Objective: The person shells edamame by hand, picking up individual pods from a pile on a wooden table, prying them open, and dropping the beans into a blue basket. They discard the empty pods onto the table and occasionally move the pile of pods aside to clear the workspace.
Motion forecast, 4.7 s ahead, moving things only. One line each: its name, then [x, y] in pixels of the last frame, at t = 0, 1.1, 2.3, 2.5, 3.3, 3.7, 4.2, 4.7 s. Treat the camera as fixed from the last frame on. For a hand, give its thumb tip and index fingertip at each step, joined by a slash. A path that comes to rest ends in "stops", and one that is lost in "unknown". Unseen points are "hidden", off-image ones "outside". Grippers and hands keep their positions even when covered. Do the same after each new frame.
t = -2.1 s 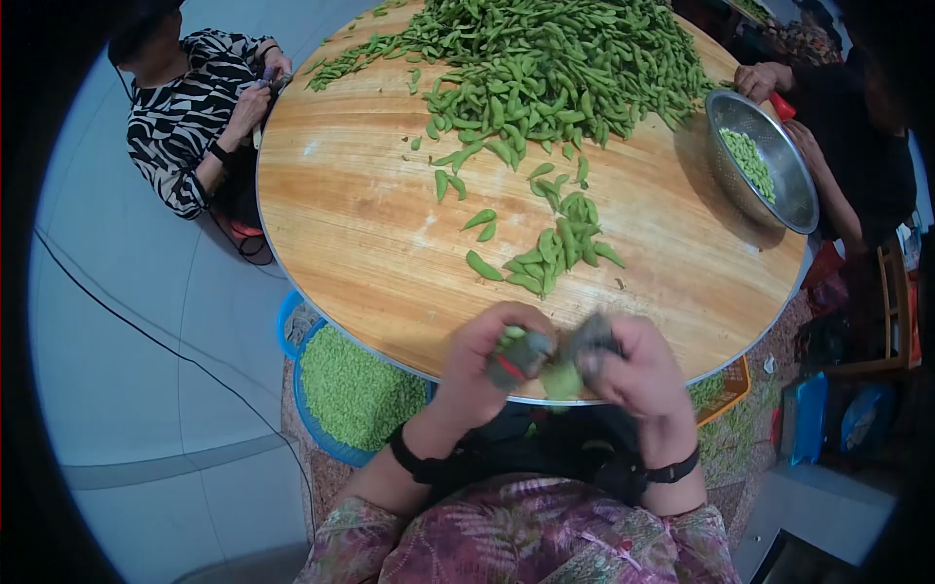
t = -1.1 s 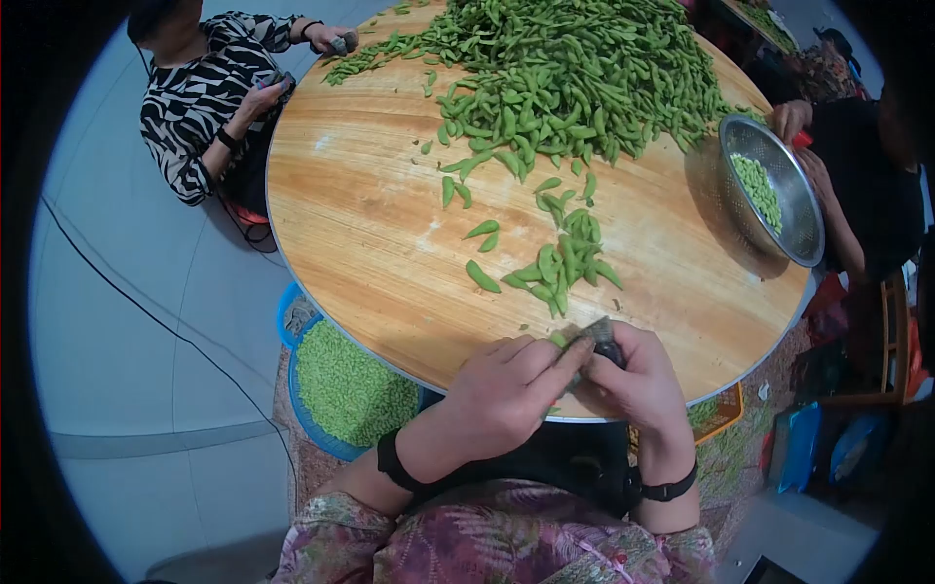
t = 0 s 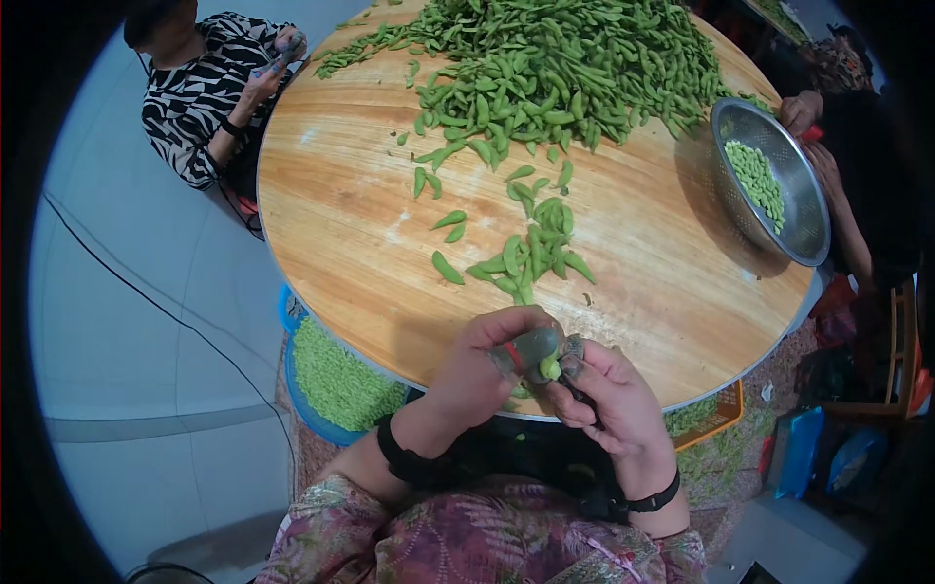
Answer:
green edamame pod: [551, 366] [465, 358] hidden hidden hidden hidden hidden hidden
green edamame pod: hidden hidden [521, 320] [520, 328] [497, 340] [499, 333] [500, 349] [480, 406]
left hand: [548, 356]/[549, 335] [486, 369]/[500, 329] [506, 356]/[518, 327] [510, 343]/[510, 328] [487, 339]/[498, 325] [494, 350]/[499, 323] [476, 350]/[490, 320] [463, 380]/[469, 374]
right hand: [573, 358]/[554, 372] [506, 354]/[512, 337] [533, 351]/[552, 343] [546, 318]/[548, 315] [521, 353]/[510, 367] [518, 351]/[516, 365] [524, 358]/[530, 363] [495, 392]/[489, 411]

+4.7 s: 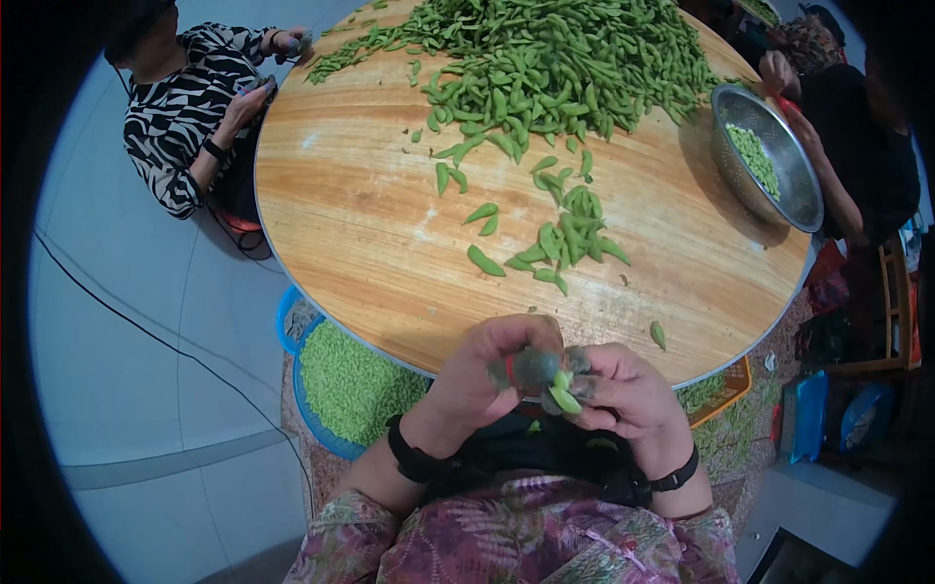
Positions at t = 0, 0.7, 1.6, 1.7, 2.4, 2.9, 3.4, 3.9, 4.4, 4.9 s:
green edamame pod: [546, 276] [547, 283] [569, 306] [568, 309] [569, 343] hidden hidden hidden hidden hidden
green edamame pod: [615, 250] [615, 250] [615, 250] [615, 250] [615, 250] [613, 247] [598, 315] [573, 314] [563, 319] hidden
left hand: [546, 368]/[548, 362] [526, 356]/[542, 335] [565, 347]/[567, 322] [564, 347]/[561, 315] [552, 340]/[552, 318] [547, 331]/[568, 310] [588, 347]/[598, 319] [567, 334]/[568, 317] [559, 341]/[559, 321] [550, 386]/[575, 369]
right hand: [573, 377]/[570, 398] [563, 298]/[577, 291] [603, 336]/[578, 355] [593, 342]/[575, 360] [589, 343]/[578, 362] [616, 271]/[622, 266] [613, 331]/[613, 330] [603, 339]/[585, 360] [579, 334]/[573, 344] [579, 286]/[598, 280]

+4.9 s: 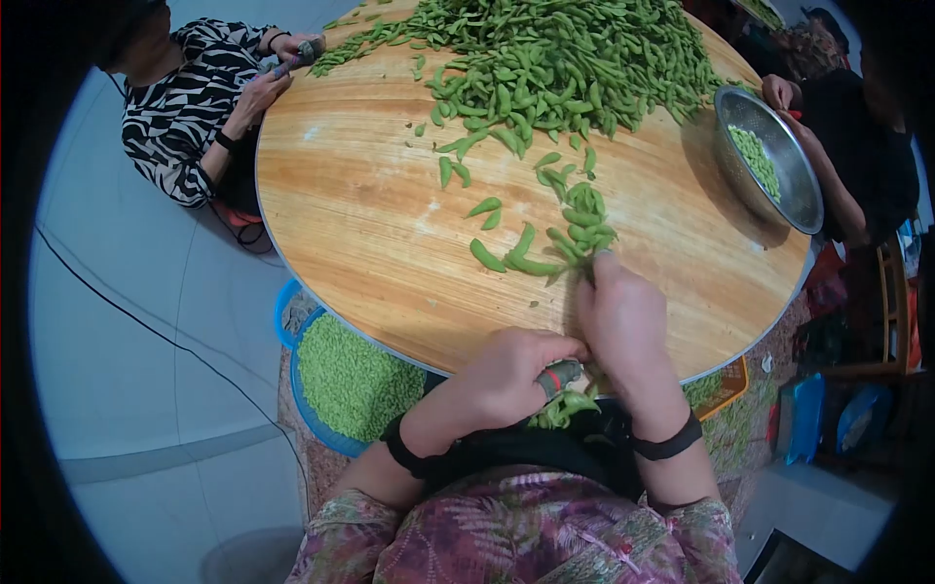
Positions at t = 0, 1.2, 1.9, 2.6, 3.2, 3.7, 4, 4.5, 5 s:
green edamame pod: [581, 260] [590, 328] [594, 300] hidden hidden hidden hidden hidden hidden
green edamame pod: hidden hidden hidden [575, 300] [575, 300] [575, 300] [571, 298] [579, 320] [569, 309]
handful of shelled green beans: hidden hidden [558, 316] [546, 327] [534, 337] [539, 354] [539, 341] [539, 318] [538, 315]
left hand: [553, 380]/[578, 363] [580, 320]/[575, 304] [589, 323]/[596, 290] [587, 338]/[606, 289] [561, 360]/[555, 329] [567, 377]/[581, 359] [512, 313]/[529, 296] [578, 339]/[583, 314] [571, 326]/[574, 313]
right hand: [581, 281]/[601, 275] [606, 329]/[587, 346] [616, 310]/[613, 310] [611, 326]/[601, 323] [622, 402]/[611, 390] [600, 345]/[600, 350] [592, 323]/[606, 308] [612, 323]/[590, 345] [604, 326]/[587, 344]

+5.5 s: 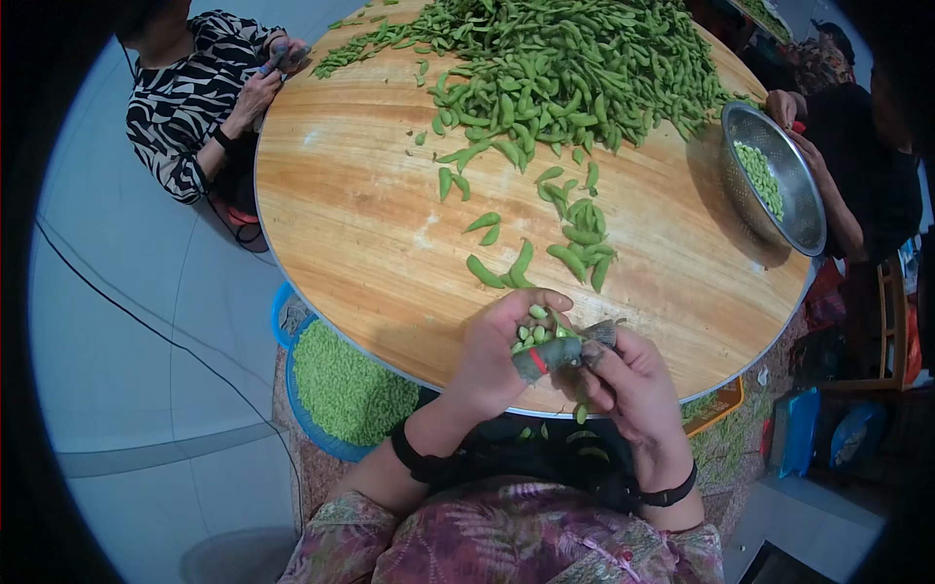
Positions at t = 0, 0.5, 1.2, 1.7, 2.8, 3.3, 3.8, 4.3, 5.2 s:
green edamame pod: [526, 282] [526, 282] [526, 282] [526, 282] [553, 344] [571, 369] [582, 340] [565, 319] [559, 367]
green edamame pod: [565, 327] [582, 347] [574, 339] [573, 366] hidden hidden hidden hidden hidden
handful of shelled green beans: [532, 333] [535, 348] [523, 345] [513, 358] hidden hidden [533, 331] [519, 342] [506, 367]
left hand: [572, 350]/[563, 310] [567, 358]/[560, 304] [551, 355]/[557, 330] [549, 373]/[555, 344] [543, 353]/[545, 334] [551, 359]/[560, 347] [568, 342]/[564, 325] [526, 315]/[553, 300] [552, 372]/[562, 349]
right hand: [590, 345]/[580, 360] [586, 340]/[581, 332] [573, 343]/[574, 331] [591, 344]/[583, 341] [596, 359]/[573, 379] [588, 361]/[572, 380] [598, 339]/[588, 355] [579, 333]/[583, 329] [573, 354]/[560, 364]

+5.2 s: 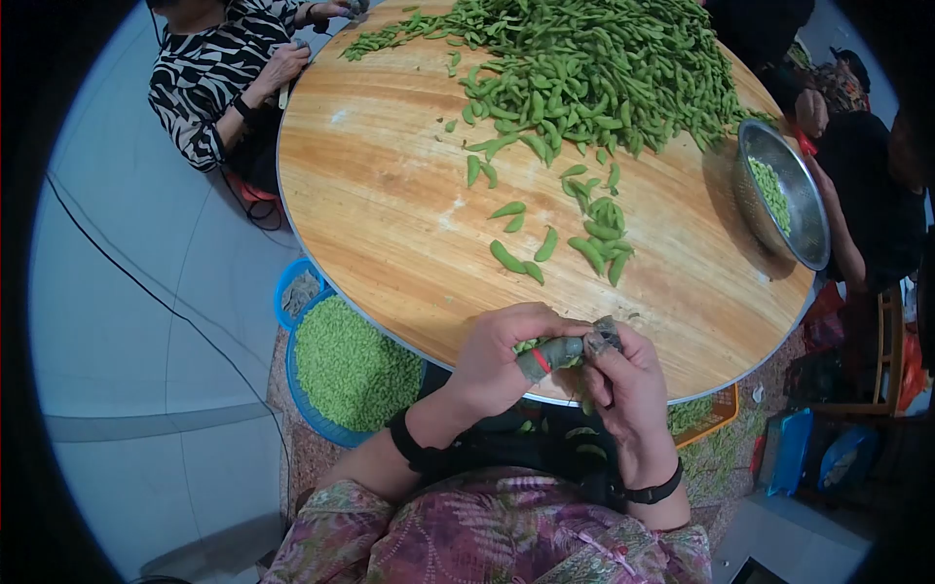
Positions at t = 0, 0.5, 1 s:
green edamame pod: [576, 350] [522, 359] hidden
green edamame pod: [505, 258] [505, 258] [546, 275]
handful of shelled green beans: [526, 346] [503, 314] [475, 318]
left hand: [570, 354]/[581, 332] [533, 316]/[537, 303] [482, 286]/[493, 277]
right hand: [591, 337]/[578, 346] [537, 352]/[556, 366] [556, 293]/[563, 278]

